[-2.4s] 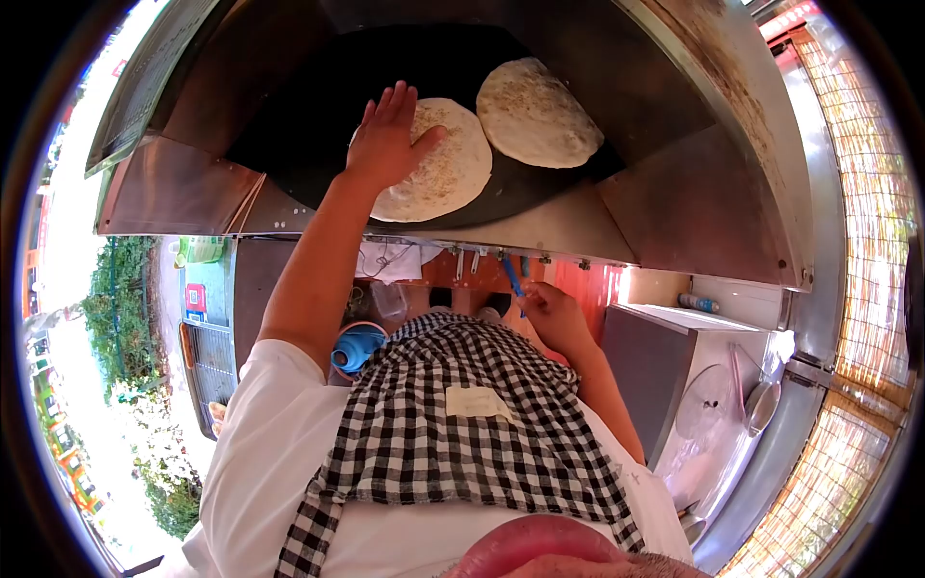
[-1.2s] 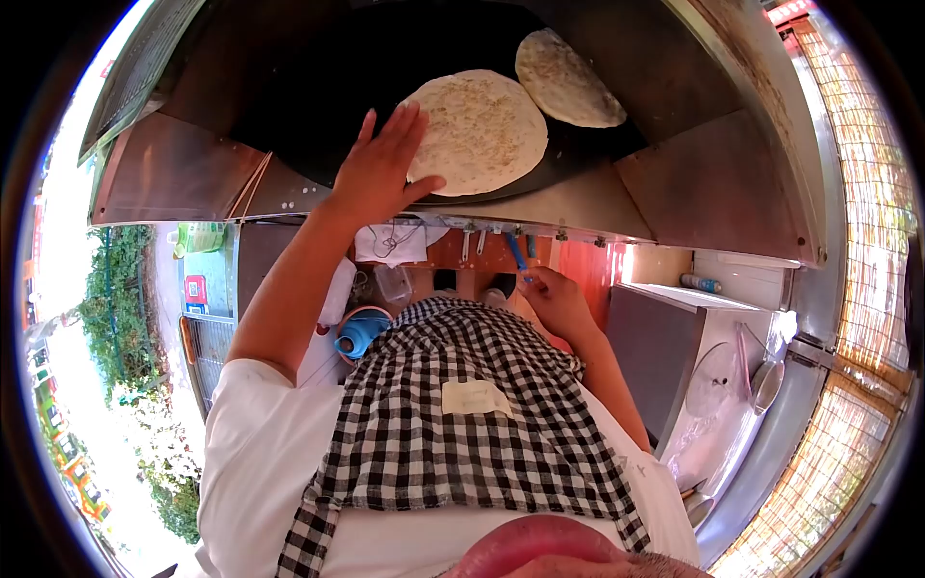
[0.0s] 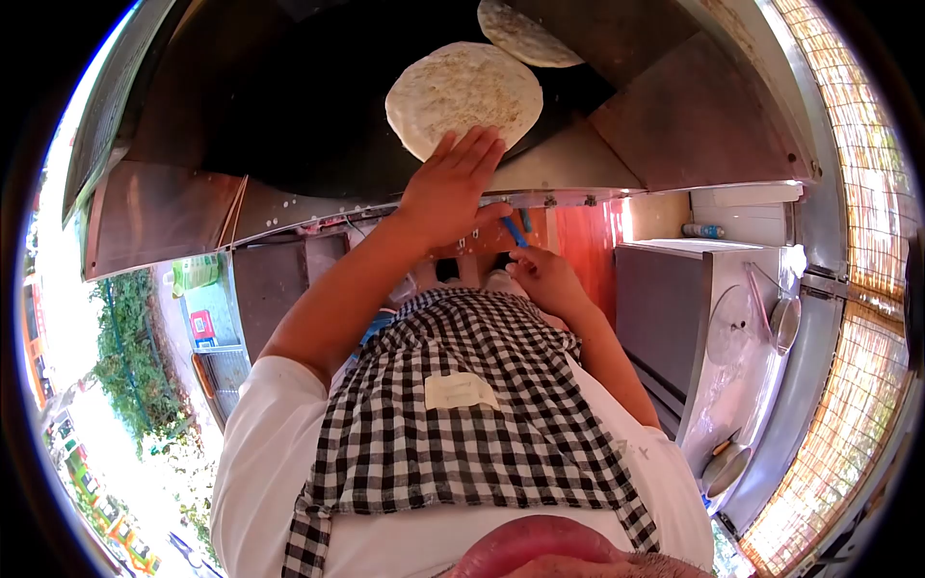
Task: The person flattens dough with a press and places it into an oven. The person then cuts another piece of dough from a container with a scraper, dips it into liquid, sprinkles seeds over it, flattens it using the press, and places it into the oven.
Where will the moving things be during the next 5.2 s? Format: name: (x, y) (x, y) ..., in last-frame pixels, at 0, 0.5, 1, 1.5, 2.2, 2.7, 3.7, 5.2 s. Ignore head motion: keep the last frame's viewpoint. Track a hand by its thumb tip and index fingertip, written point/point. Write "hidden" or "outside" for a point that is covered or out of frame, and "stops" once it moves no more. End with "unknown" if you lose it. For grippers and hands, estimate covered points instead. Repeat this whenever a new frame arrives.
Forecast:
round sesame flatbread: (464, 100) (477, 98) (490, 94) (501, 90) (511, 78) (522, 72) (540, 56) (540, 56)
left hand: (507, 202)/(502, 135) (463, 171)/(441, 108) (467, 102)/(440, 51) (481, 88)/(464, 41) (509, 134)/(497, 79) (508, 158)/(503, 100) (391, 223)/(379, 180) (459, 374)/(453, 347)
right hand: (512, 268)/(516, 256) (525, 275)/(529, 264) (518, 273)/(523, 263) (527, 275)/(532, 264) (533, 270)/(537, 261) (534, 272)/(538, 263) (519, 272)/(524, 261) (631, 358)/(626, 352)

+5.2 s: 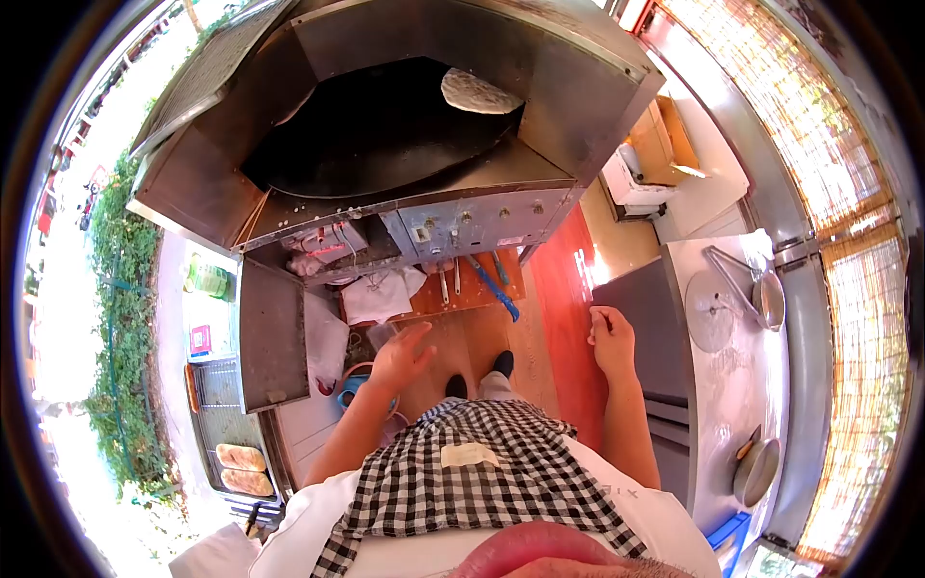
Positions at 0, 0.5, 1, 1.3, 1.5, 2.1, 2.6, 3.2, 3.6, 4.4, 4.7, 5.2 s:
metal scraper with wooden handle: (749, 442) (749, 442) (749, 442) (749, 442) (749, 442) (749, 442) (755, 435) (751, 423) (766, 432) (761, 488) (766, 504) (767, 531)
left hand: (432, 350)/(427, 324) (478, 358)/(476, 332) (553, 360)/(558, 339) (577, 361)/(584, 343) (597, 358)/(604, 343) (662, 362)/(669, 349) (689, 398)/(694, 383) (716, 396)/(721, 385) (727, 394)/(732, 386) (746, 469)/(754, 462) (756, 472)/(760, 463) (757, 501)/(754, 497)
right hand: (597, 313)/(592, 312) (646, 342)/(642, 340) (697, 401)/(699, 399) (698, 432)/(701, 433) (698, 441)/(701, 444) (721, 452)/(717, 456) (726, 433)/(730, 433) (725, 426)/(729, 430) (747, 444)/(743, 444) (750, 489)/(747, 484) (752, 509)/(753, 502) (751, 534)/(753, 530)

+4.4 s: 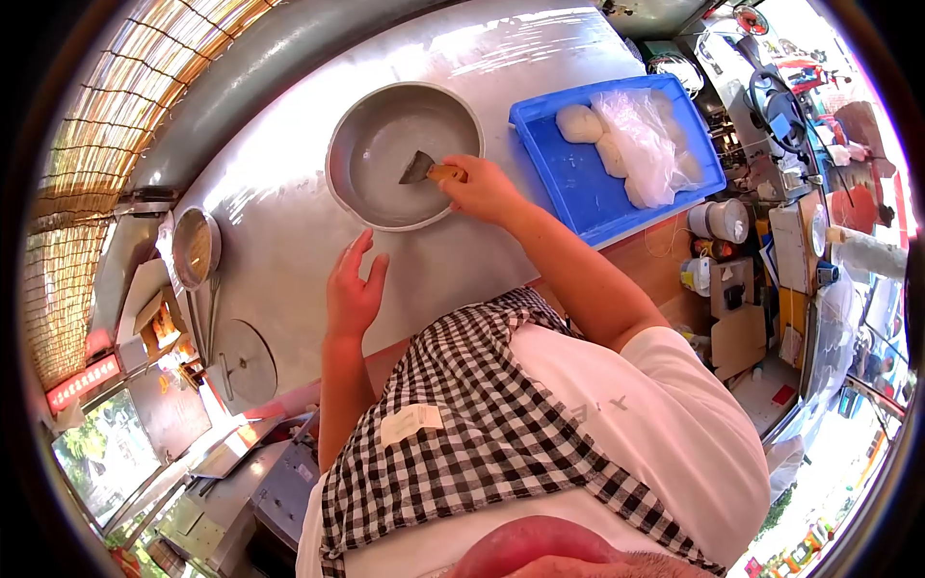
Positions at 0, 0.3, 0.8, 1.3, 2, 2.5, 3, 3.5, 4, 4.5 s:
metal scraper with wooden handle: (431, 171) (459, 169) (539, 158) (629, 97) (627, 76) (659, 94) (663, 94) (670, 91) (654, 96) (654, 93)
left hand: (383, 257)/(370, 229) (394, 206)/(381, 186) (471, 147)/(472, 140) (575, 146)/(565, 123) (583, 154)/(578, 129) (603, 139)/(597, 119) (587, 128)/(584, 113) (590, 134)/(603, 117) (586, 136)/(600, 126) (578, 129)/(593, 117)
right hand: (443, 184)/(441, 170) (482, 184)/(472, 164) (550, 183)/(547, 159) (617, 114)/(617, 108) (613, 94)/(614, 97) (650, 121)/(649, 119) (657, 119)/(654, 119) (661, 121)/(658, 119) (645, 128)/(642, 126) (643, 126)/(641, 124)

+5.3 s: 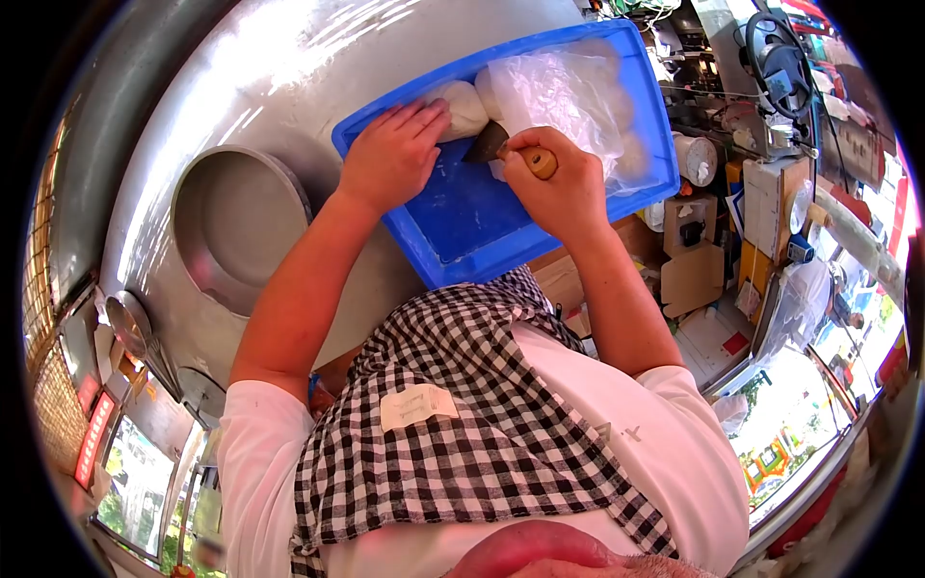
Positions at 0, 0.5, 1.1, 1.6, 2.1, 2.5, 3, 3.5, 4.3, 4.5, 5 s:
metal scraper with wooden handle: (506, 149) (496, 149) (533, 119) (514, 101) (510, 100) (499, 95) (507, 80) (522, 84) (479, 144) (481, 146) (282, 246)
piece of white dough: (457, 111) (455, 110) (451, 105) (452, 105) (454, 108) (452, 109) (447, 108) (444, 109) (341, 165) (248, 203) (251, 207)
left hand: (430, 147)/(446, 115) (432, 141)/(440, 111) (466, 143)/(486, 110) (459, 138)/(474, 112) (433, 150)/(441, 113) (424, 151)/(425, 116) (425, 149)/(422, 118) (425, 148)/(417, 110) (333, 164)/(329, 145) (254, 210)/(235, 195) (243, 240)/(220, 214)
right hand: (515, 157)/(515, 147) (497, 156)/(499, 146) (548, 136)/(552, 113) (530, 114)/(530, 93) (525, 113)/(522, 93) (513, 103)/(515, 87) (514, 74)/(512, 67) (535, 70)/(528, 66) (514, 132)/(499, 113) (512, 141)/(505, 119) (297, 239)/(303, 211)

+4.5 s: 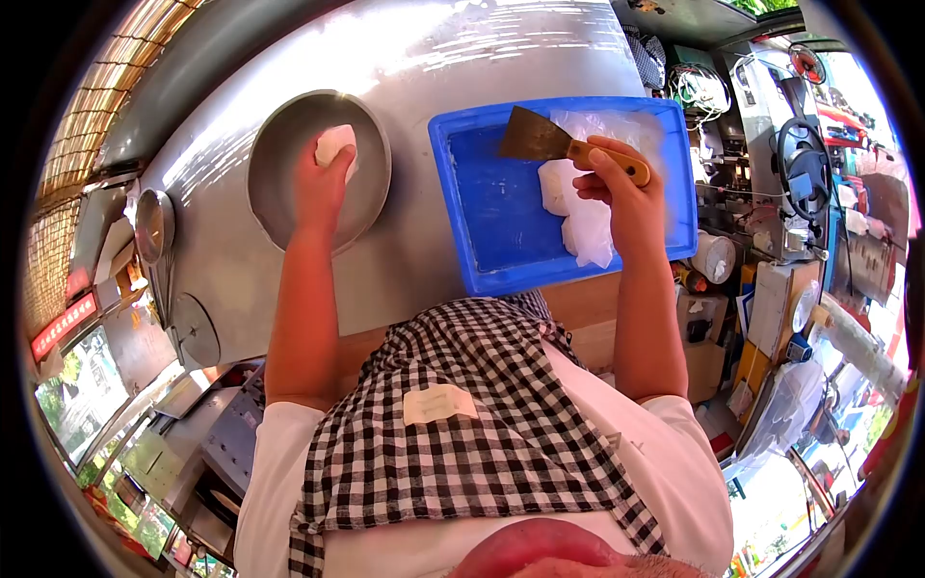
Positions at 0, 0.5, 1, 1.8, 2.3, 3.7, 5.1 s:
metal scraper with wooden handle: (569, 149) (384, 167) (310, 172) (279, 198) (249, 232) (223, 254) (223, 254)
piece of white dough: (337, 150) (321, 168) (328, 169) (281, 191) (234, 262) (227, 276) (238, 263)
left hand: (352, 148)/(338, 132) (311, 186)/(300, 154) (293, 167)/(291, 159) (237, 187)/(262, 177) (233, 258)/(216, 248) (210, 269)/(214, 262) (197, 281)/(202, 282)
right hand: (592, 152)/(587, 141) (409, 162)/(416, 149) (316, 159)/(329, 160) (295, 187)/(302, 173) (258, 223)/(267, 209) (225, 290)/(210, 263) (138, 244)/(144, 250)

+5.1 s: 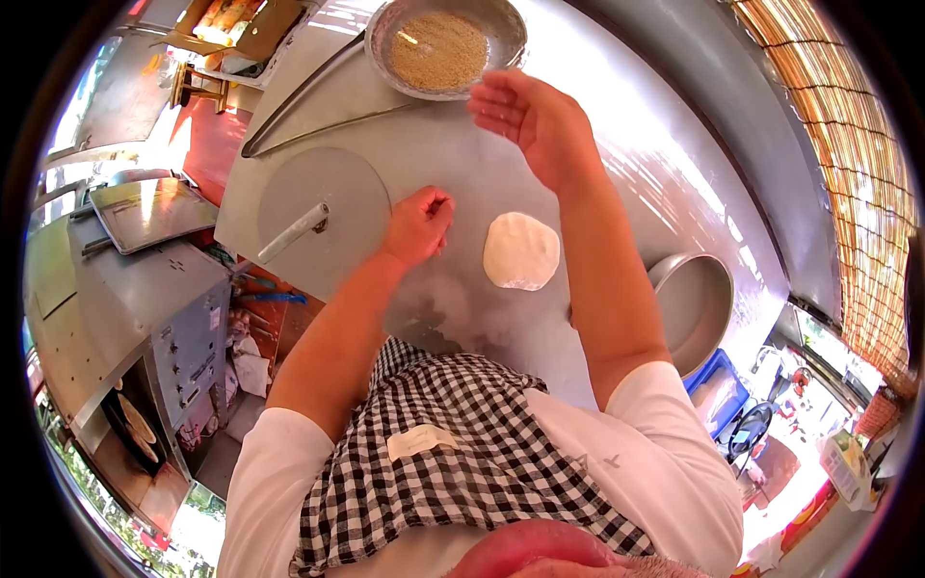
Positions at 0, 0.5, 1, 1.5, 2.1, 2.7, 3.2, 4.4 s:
left hand: (453, 205)/(452, 211) (452, 207)/(451, 213) (455, 206)/(453, 209) (454, 203)/(453, 209) (459, 203)/(456, 208) (536, 279)/(533, 272) (449, 295)/(441, 292) (354, 447)/(355, 447)
right hand: (516, 78)/(487, 85) (414, 26)/(404, 43) (564, 153)/(534, 161) (585, 223)/(562, 218) (612, 239)/(572, 230) (621, 290)/(596, 283) (617, 293)/(592, 288) (553, 230)/(527, 223)

